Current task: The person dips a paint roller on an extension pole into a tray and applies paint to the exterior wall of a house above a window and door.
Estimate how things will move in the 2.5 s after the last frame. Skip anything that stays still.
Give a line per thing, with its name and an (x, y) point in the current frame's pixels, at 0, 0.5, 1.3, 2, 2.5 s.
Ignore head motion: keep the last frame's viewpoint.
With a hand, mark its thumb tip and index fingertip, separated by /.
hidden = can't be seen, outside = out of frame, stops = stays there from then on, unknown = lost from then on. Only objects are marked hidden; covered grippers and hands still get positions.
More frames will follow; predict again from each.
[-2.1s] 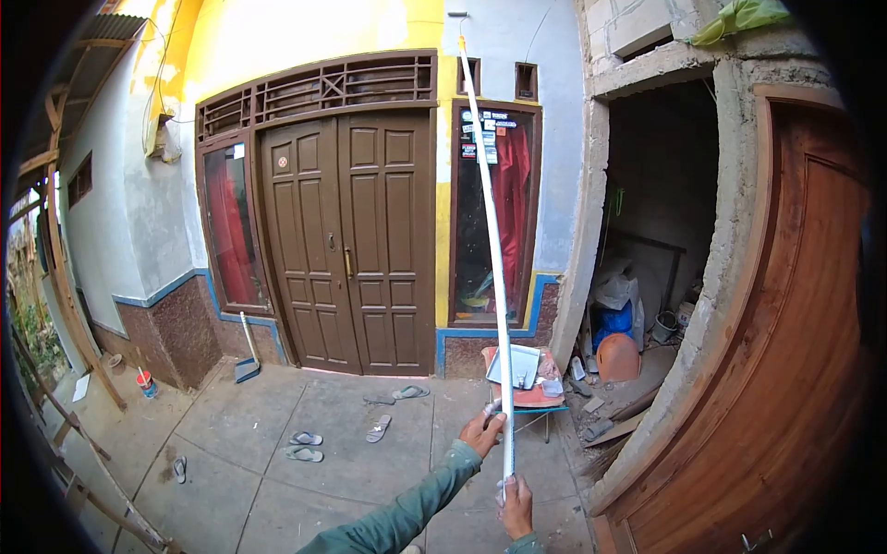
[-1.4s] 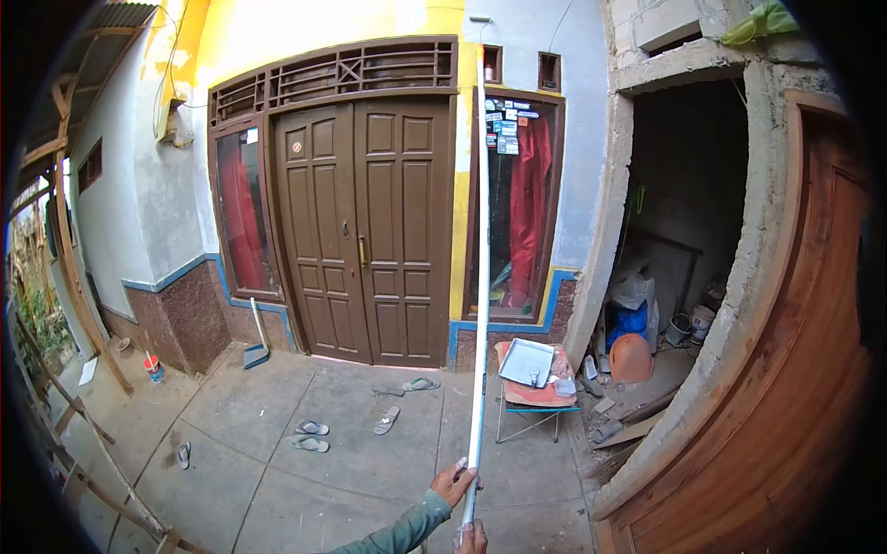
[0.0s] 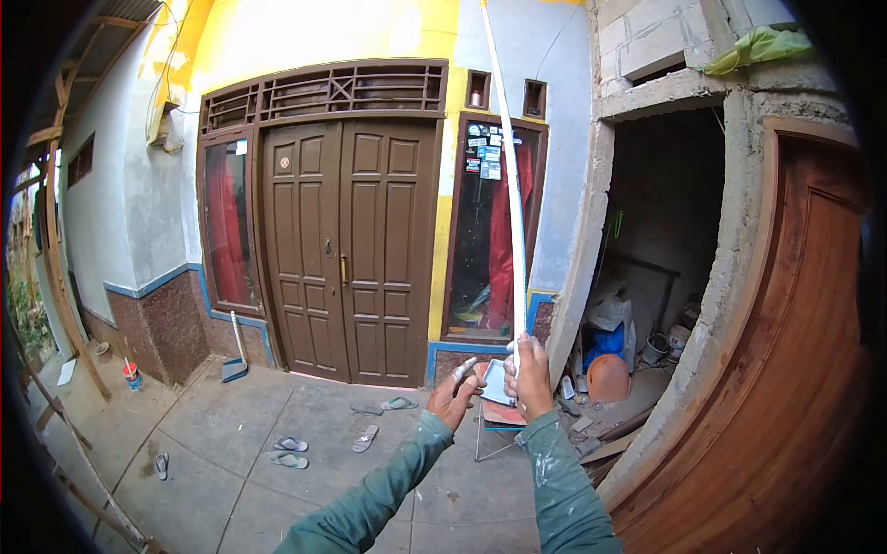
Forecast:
paint roller on white extension pole: (513, 180) (522, 238) (516, 291) (502, 288) (505, 227)
left hand: (472, 378)/(472, 360) (507, 387)/(505, 373) (523, 478)/(517, 461) (501, 471)/(499, 458) (499, 386)/(493, 360)
right hand: (527, 334)/(514, 349) (532, 436)/(521, 449) (521, 524)/(510, 528) (498, 518)/(488, 520) (505, 427)/(494, 437)

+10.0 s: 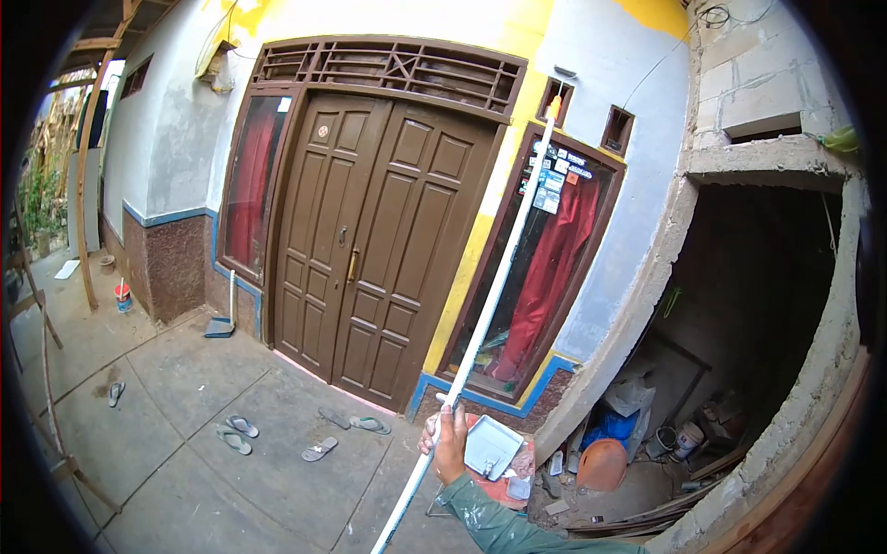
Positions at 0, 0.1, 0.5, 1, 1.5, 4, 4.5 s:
paint roller on white extension pole: hidden hidden hidden (507, 279) (539, 240) hidden (487, 273)

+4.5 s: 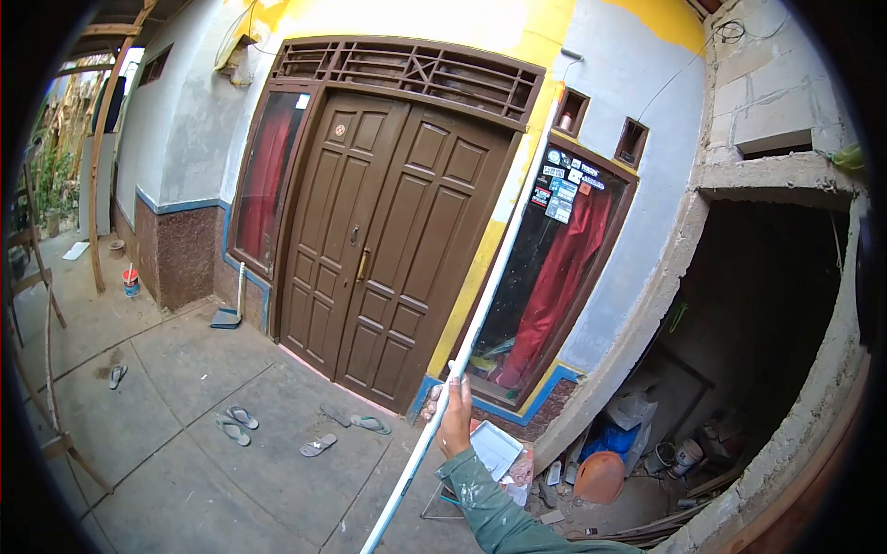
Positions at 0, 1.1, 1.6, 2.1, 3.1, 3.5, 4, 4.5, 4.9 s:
paint roller on white extension pole: (496, 277) (517, 214) (520, 227) (500, 266) (540, 324) (543, 326) (541, 327) (565, 304) (571, 297)
left hand: outside (433, 419)/(424, 427) (421, 476)/(412, 479) (384, 535)/(379, 533) outside outside outside outside (456, 552)/(448, 549)
right hand: (456, 380)/(450, 369) (487, 305)/(480, 289) (508, 259)/(502, 251) (489, 291)/(487, 287) (510, 414)/(505, 405) (519, 406)/(515, 396) (515, 411)/(511, 402) (564, 313)/(557, 305) (573, 286)/(567, 285)

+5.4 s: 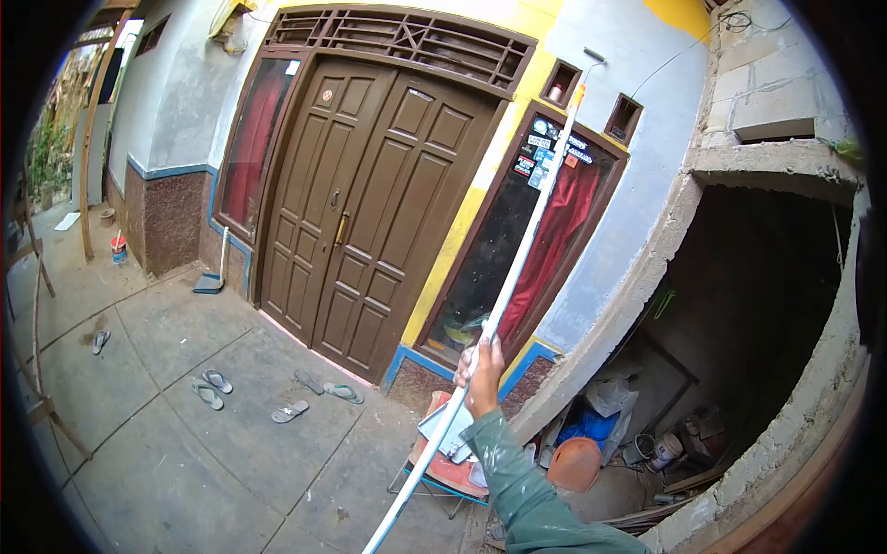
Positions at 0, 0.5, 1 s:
paint roller on white extension pole: (513, 277) (519, 289) (529, 262)
right hand: (486, 339)/(484, 326) (487, 363)/(486, 349) (525, 277)/(520, 267)

